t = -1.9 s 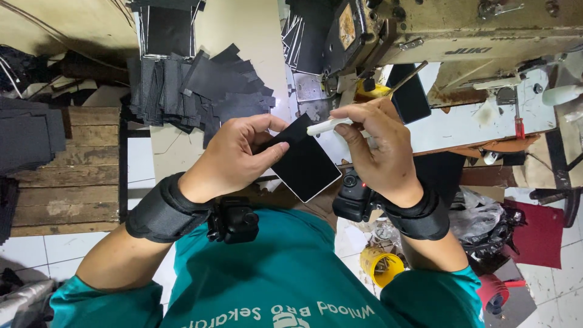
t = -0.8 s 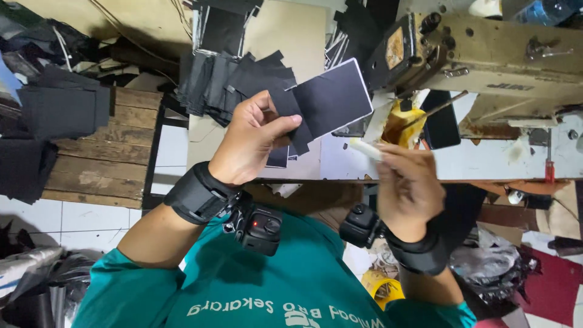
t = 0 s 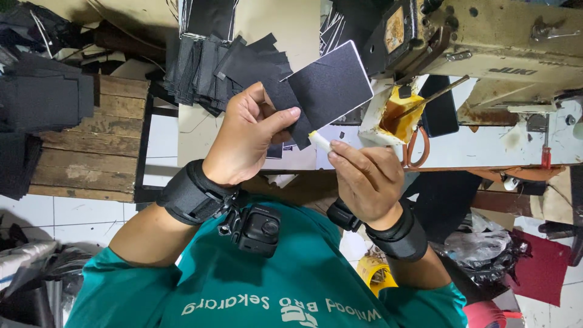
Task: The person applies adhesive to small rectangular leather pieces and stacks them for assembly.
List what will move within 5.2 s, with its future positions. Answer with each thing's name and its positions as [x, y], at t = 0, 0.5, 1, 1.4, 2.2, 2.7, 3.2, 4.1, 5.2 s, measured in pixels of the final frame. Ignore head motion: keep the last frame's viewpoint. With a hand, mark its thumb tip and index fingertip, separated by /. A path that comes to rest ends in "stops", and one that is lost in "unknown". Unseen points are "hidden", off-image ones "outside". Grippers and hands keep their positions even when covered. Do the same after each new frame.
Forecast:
white glue applicator stick: [322, 142] [359, 124] [356, 128] [351, 133] [351, 138] [339, 142] [336, 143] [404, 129] [394, 113]
black rectangular leather piece: [323, 93] [280, 64] outside [208, 17] [167, 77] [144, 111] [153, 107] [133, 91] [133, 91]
left hand: [295, 109]/[289, 106] [254, 75]/[247, 73] outside outside unknown
right hand: [334, 156]/[332, 153] [370, 137]/[374, 135] [367, 140]/[367, 133] [360, 142]/[361, 136] [360, 144]/[360, 140] [350, 149]/[350, 144] [347, 149]/[345, 144] [415, 136]/[417, 131] [402, 112]/[402, 107]

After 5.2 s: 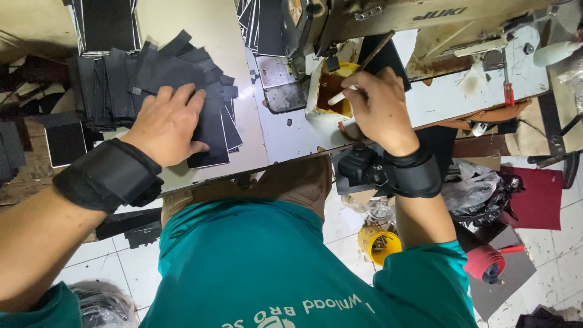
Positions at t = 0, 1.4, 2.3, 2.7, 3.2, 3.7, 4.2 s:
white glue applicator stick: [340, 97] [352, 106] [290, 121] [308, 122] [353, 110] [270, 134] [258, 135]
black rectangular leather piece: [209, 137] [228, 125] [262, 158] [259, 149] [236, 91] [237, 77] [238, 79]
left hand: [203, 149]/[199, 91] [219, 118]/[209, 98] [252, 150]/[255, 144] [243, 141]/[245, 138] [215, 110]/[214, 87] [215, 102]/[211, 85] [217, 104]/[215, 89]
right hand: [347, 94]/[347, 88] [358, 102]/[355, 94] [303, 122]/[299, 109] [322, 125]/[318, 115] [370, 118]/[388, 120] [286, 142]/[287, 141] [273, 151]/[268, 150]

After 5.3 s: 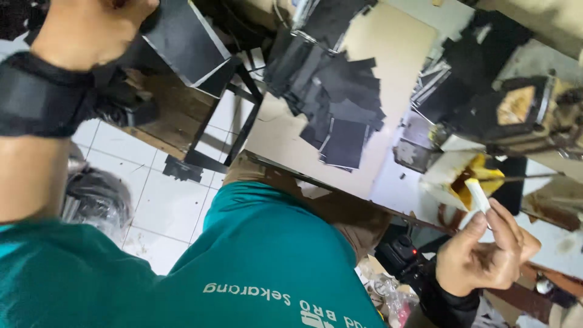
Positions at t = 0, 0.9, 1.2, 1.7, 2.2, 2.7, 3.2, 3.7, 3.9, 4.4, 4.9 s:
white glue applicator stick: [478, 197] [442, 197] [437, 191] [458, 195] [485, 196] [473, 184] [440, 170] [426, 164] [422, 162] [420, 161] [417, 160]
black rectangular leather piece: [184, 41] [218, 94] [216, 89] [209, 76] stops
black rectangular leather piece: [346, 139] [346, 139] [346, 139] [346, 139] [346, 139] [374, 149] [341, 122] [349, 153] [353, 150] [381, 169] [378, 172]
left hand: [152, 8]/[144, 6] [215, 73]/[221, 67] [243, 24]/[243, 19] [335, 134]/[348, 109] [333, 143]/[357, 104] [372, 130]/[376, 111] [337, 108]/[333, 103] [353, 129]/[351, 126] [358, 132]/[348, 128] [388, 150]/[378, 149] [386, 154]/[375, 151]
right hand: [482, 213]/[485, 211] [447, 206]/[453, 205] [443, 205]/[445, 202] [462, 208]/[469, 207] [501, 208]/[499, 200] [485, 196]/[486, 186] [452, 184]/[454, 173] [438, 178]/[441, 166] [432, 176]/[436, 165] [423, 173]/[433, 166] [420, 173]/[431, 164]

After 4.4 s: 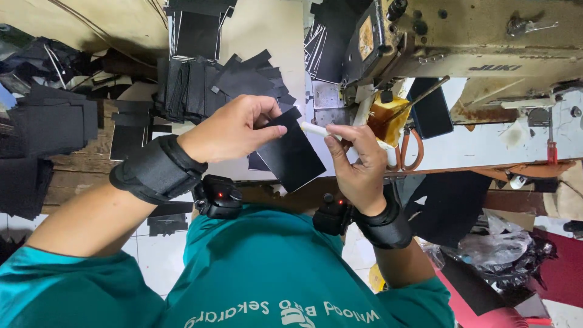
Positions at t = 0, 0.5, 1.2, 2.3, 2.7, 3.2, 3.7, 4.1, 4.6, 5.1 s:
white glue applicator stick: [317, 129] [313, 130] [384, 125] [316, 136] [325, 125] [358, 126] [347, 135] [345, 142] [351, 139] [412, 129]
black rectangular leather piece: [289, 151] [288, 155] [296, 113] [306, 88] [299, 84] [51, 90] [116, 175] [130, 161] [133, 152] [140, 132]
left hand: [286, 132]/[280, 135] [287, 136]/[278, 137] [272, 113]/[267, 112] [281, 110]/[277, 104] [277, 107]/[270, 102] [21, 80]/[4, 88] [126, 154]/[133, 150] [138, 143]/[154, 134] [145, 119]/[131, 119] [264, 131]/[259, 111]
right hand: [326, 138]/[330, 129] [321, 139]/[324, 128] [390, 138]/[398, 129] [324, 148]/[328, 140] [333, 141]/[337, 132] [363, 140]/[367, 132] [352, 146]/[356, 138] [350, 151]/[353, 145] [360, 145]/[363, 137] [412, 133]/[420, 127]

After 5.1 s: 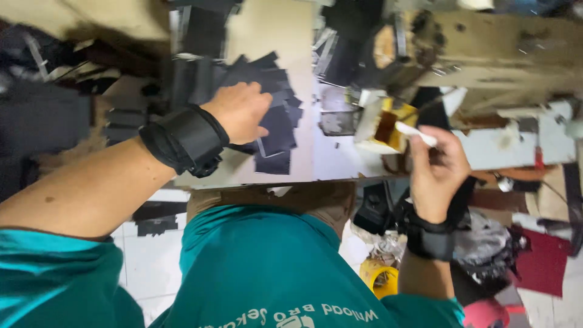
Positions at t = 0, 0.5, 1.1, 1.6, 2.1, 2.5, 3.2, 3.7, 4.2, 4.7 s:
white glue applicator stick: [415, 134] [393, 121] [397, 126] [401, 141] [421, 134] [377, 144] [362, 143] [421, 144] [401, 142] [346, 151]
black rectangular leather piece: [276, 130] [270, 132] [266, 110] [301, 126] [330, 152] [332, 173] [327, 176] [331, 119] [323, 100] [327, 102]
left hand: [265, 134]/[260, 113] [263, 134]/[251, 86] [257, 103]/[245, 93] [289, 113]/[290, 109] [319, 140]/[326, 137] [323, 155]/[323, 145] [319, 159]/[324, 154] [304, 124]/[294, 123] [298, 118]/[298, 107] [302, 121]/[298, 110]
right hand: [415, 138]/[423, 132] [392, 124]/[395, 116] [404, 123]/[408, 115] [408, 141]/[411, 125] [432, 135]/[438, 120] [386, 146]/[392, 129] [366, 144]/[376, 131] [432, 150]/[444, 143] [410, 155]/[425, 150] [351, 162]/[364, 157]

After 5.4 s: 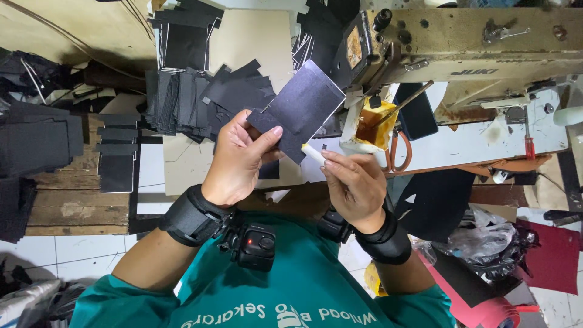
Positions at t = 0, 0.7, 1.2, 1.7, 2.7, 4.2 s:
white glue applicator stick: [315, 155] [358, 143] [352, 146] [349, 156] [392, 134] [396, 134]
black rectangular leather piece: [298, 109] [205, 98] [81, 194] [131, 193] hidden hidden
left hand: [277, 129]/[275, 121] [187, 124]/[178, 117] [46, 179]/[55, 172] [123, 174]/[133, 166] [252, 160]/[247, 145] [258, 135]/[255, 115]
right hand: [321, 166]/[329, 162] [364, 152]/[371, 147] [358, 156]/[367, 149] [354, 160]/[364, 153] [395, 141]/[404, 135] [402, 135]/[402, 124]

